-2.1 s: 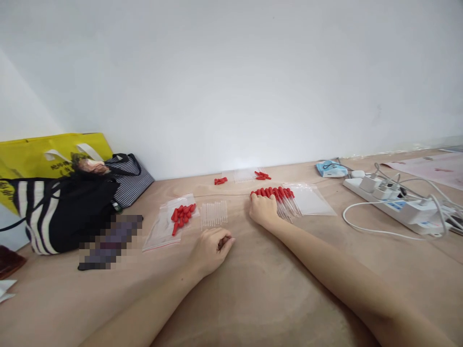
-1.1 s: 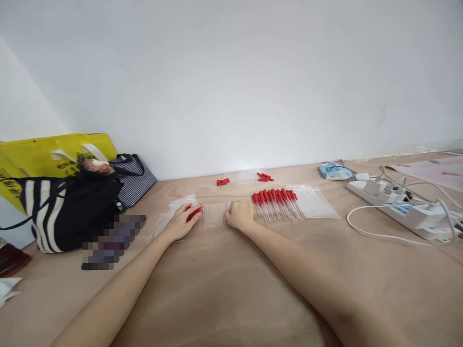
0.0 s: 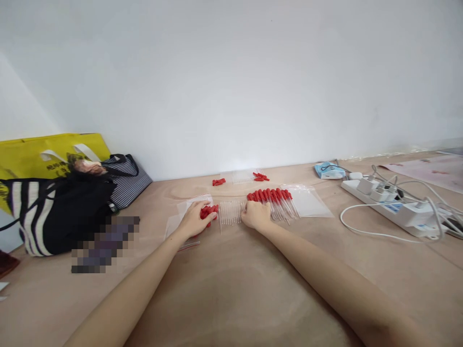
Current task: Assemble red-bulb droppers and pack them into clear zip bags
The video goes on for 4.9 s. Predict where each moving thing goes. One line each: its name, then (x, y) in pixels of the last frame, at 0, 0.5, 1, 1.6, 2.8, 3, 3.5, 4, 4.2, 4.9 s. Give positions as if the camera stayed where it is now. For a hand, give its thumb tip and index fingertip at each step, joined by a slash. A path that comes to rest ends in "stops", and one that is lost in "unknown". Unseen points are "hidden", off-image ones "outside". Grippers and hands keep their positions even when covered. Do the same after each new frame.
red rubber bulb: (205, 211) (205, 211) (231, 246) (229, 241) (231, 248) (233, 230) (246, 200) stops
clear glass dropper tube: (243, 212) (255, 214) (255, 227) (244, 239) (243, 247) (248, 235) (249, 211) (250, 212) stops
red rubber bulb: hidden hidden hidden hidden hidden hidden hidden (193, 216) (195, 218) (224, 243)
clear glass dropper tube: hidden hidden hidden hidden hidden hidden hidden hidden (242, 214) (249, 226)
left hand: (214, 213)/(211, 204) (212, 208)/(208, 212) (228, 248)/(232, 244) (233, 241)/(235, 244) (237, 248)/(237, 251) (227, 242)/(227, 231) (221, 243)/(219, 247) (201, 218)/(196, 220) (202, 218)/(195, 223) (222, 244)/(221, 247)
right hand: (246, 211)/(248, 214) (259, 218)/(255, 216) (264, 229)/(261, 231) (254, 243)/(246, 242) (247, 250)/(243, 250) (254, 236)/(248, 234) (248, 207)/(250, 206) (246, 212)/(249, 214) (247, 214)/(247, 216) (261, 228)/(255, 227)

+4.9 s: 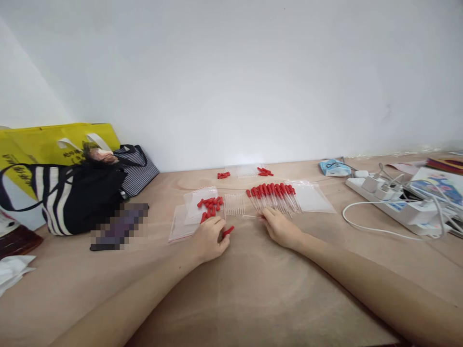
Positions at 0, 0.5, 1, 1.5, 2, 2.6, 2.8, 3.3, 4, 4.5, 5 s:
red rubber bulb: (228, 231) (231, 229) (233, 231) (235, 237) (234, 238) (235, 221) (253, 191) (248, 193) hidden hidden (249, 193)
clear glass dropper tube: (252, 217) (249, 229) (247, 231) (248, 237) (246, 238) (249, 225) (259, 203) (251, 202) hidden hidden (254, 205)
red rubber bulb: hidden hidden hidden hidden hidden hidden hidden hidden (190, 200) (195, 194) (236, 236)
clear glass dropper tube: hidden hidden hidden hidden hidden hidden hidden hidden hidden (242, 202) (256, 221)
left hand: (226, 232)/(225, 235) (232, 229)/(234, 231) (237, 232)/(239, 232) (238, 238)/(238, 243) (239, 239)/(240, 243) (232, 228)/(234, 218) (227, 227)/(229, 220) (229, 232)/(232, 232) (196, 205)/(196, 200) (197, 201)/(198, 192) (236, 237)/(242, 234)
right hand: (263, 219)/(257, 218) (257, 231)/(254, 232) (255, 234)/(251, 235) (258, 236)/(252, 239) (249, 238)/(247, 241) (253, 226)/(251, 227) (260, 204)/(257, 200) (252, 198)/(255, 199) (246, 200)/(248, 202) (245, 200)/(245, 201) (266, 225)/(257, 220)

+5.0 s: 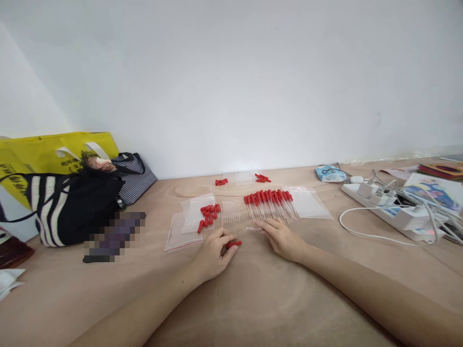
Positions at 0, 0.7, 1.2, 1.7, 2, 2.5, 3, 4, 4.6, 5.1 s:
red rubber bulb: (234, 244) (237, 236) (234, 242) (236, 249) (238, 249) (240, 214) (243, 199) stops
clear glass dropper tube: (254, 228) (250, 235) (247, 242) (248, 248) (248, 249) (252, 223) (245, 210) hidden (246, 213) (246, 213)
red rubber bulb: (200, 227) (200, 227) (200, 227) (200, 227) (200, 227) (200, 227) (200, 228) (193, 218) (229, 242) (231, 234)
clear glass dropper tube: hidden hidden hidden hidden hidden hidden hidden (221, 219) (246, 234) (249, 229)
left hand: (235, 245)/(240, 242) (238, 238)/(241, 240) (238, 243)/(239, 248) (242, 250)/(243, 254) (241, 250)/(246, 251) (218, 227)/(218, 215) (207, 227)/(206, 225) (196, 221)/(199, 212) (230, 244)/(234, 237) (231, 236)/(235, 236)
right hand: (264, 232)/(255, 227) (256, 240)/(252, 240) (257, 243)/(252, 246) (253, 247)/(250, 252) (249, 248)/(248, 253) (256, 225)/(249, 218) (244, 208)/(244, 206) (223, 226)/(227, 229) (252, 243)/(258, 237) (253, 231)/(254, 234)

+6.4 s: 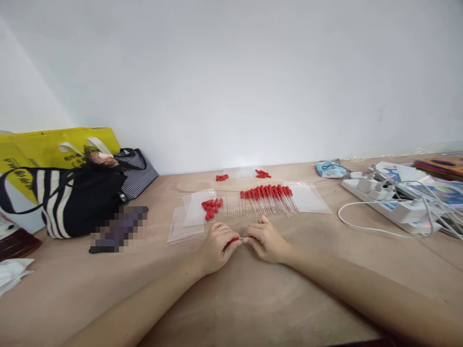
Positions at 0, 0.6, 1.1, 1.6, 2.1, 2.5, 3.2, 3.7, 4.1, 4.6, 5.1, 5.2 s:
red rubber bulb: (234, 240) (235, 224) (243, 193) stops
clear glass dropper tube: (245, 239) (249, 230) (247, 203) hidden hidden hidden (247, 207) stops
red rubber bulb: hidden hidden hidden (207, 216) (204, 216) (218, 222) (230, 228) (231, 233) (234, 240) stops
clear glass dropper tube: hidden hidden hidden hidden (238, 205) (243, 195) (244, 227) (244, 234) stops
left hand: (240, 240)/(240, 246) (232, 234)/(233, 216) (223, 229)/(222, 227) (212, 217)/(206, 216) (211, 217)/(205, 215) (220, 225)/(225, 218) (234, 230)/(234, 231) (236, 234)/(237, 237) (240, 240)/(240, 244) (240, 239)/(241, 243) (238, 239)/(240, 241) (237, 239)/(240, 236)
right hand: (245, 239)/(246, 244) (254, 231)/(253, 233) (248, 202)/(248, 200) (242, 204)/(244, 205) (239, 206)/(241, 205) (250, 202)/(248, 202) (256, 231)/(250, 231) (253, 237)/(249, 238) (254, 239)/(252, 242) stops

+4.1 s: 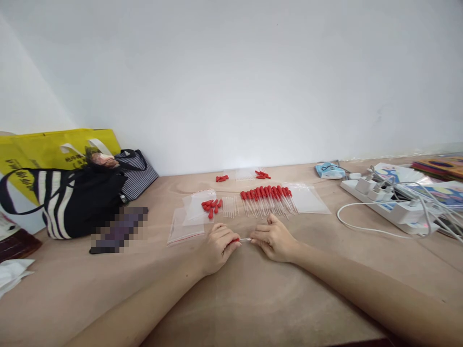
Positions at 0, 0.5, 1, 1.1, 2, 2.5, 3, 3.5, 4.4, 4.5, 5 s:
red rubber bulb: (234, 240) (235, 240) (234, 239) (234, 238) (243, 195) stops
clear glass dropper tube: (247, 240) (246, 239) (245, 238) (245, 238) (248, 204) stops
red rubber bulb: hidden hidden hidden hidden hidden (213, 210) (231, 234) (237, 227) (237, 238) (237, 239) (240, 232)
clear glass dropper tube: hidden hidden hidden hidden hidden (236, 206) (255, 206) (252, 225) (249, 236) (250, 238) (252, 233)
left hand: (239, 241)/(240, 244) (240, 240)/(241, 243) (238, 239)/(240, 241) (237, 240)/(240, 236) (222, 227)/(222, 226) (218, 211)/(213, 211) (226, 235)/(228, 233) (240, 228)/(242, 231) (244, 238)/(244, 243) (244, 239)/(244, 245) (237, 233)/(243, 228)
right hand: (254, 239)/(252, 242) (249, 238)/(249, 243) (250, 241)/(251, 242) (251, 240)/(251, 242) (248, 200)/(250, 200) (238, 204)/(240, 204) (257, 208)/(256, 211) (262, 228)/(257, 229) (258, 236)/(253, 239) (256, 237)/(252, 240) (257, 234)/(254, 235)

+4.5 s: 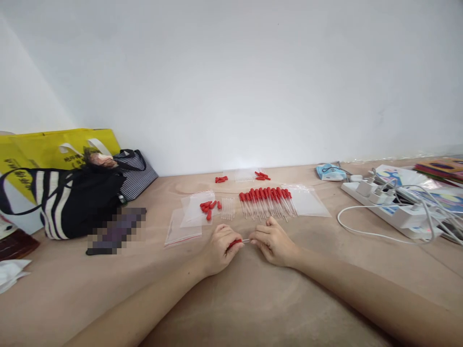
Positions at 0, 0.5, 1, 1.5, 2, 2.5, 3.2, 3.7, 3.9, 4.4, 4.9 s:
red rubber bulb: (235, 242) (238, 235) (279, 196) hidden hidden hidden hidden hidden hidden hidden hidden
clear glass dropper tube: (247, 241) (250, 237) (284, 206) hidden hidden hidden hidden hidden hidden hidden hidden
red rubber bulb: hidden hidden hidden (207, 218) (203, 216) (224, 233) (233, 233) (232, 238) (233, 240) (235, 244) (235, 212)
clear glass dropper tube: hidden hidden hidden hidden (233, 207) (244, 200) (246, 234) (244, 240) (245, 241) (245, 243) (247, 220)
left hand: (242, 242)/(242, 248) (235, 236)/(241, 231) (225, 235)/(229, 234) (214, 221)/(211, 222) (209, 219)/(206, 211) (228, 233)/(231, 234) (233, 235)/(238, 236) (237, 239)/(237, 245) (238, 241)/(238, 245) (240, 245)/(241, 247) (221, 227)/(220, 213)
right hand: (254, 240)/(249, 243) (255, 238)/(253, 238) (277, 199)/(276, 196) (256, 205)/(255, 207) (233, 205)/(237, 204) (245, 205)/(246, 206) (254, 238)/(252, 240) (253, 241)/(250, 243) (255, 240)/(250, 244) (249, 242)/(245, 246) (253, 224)/(246, 220)

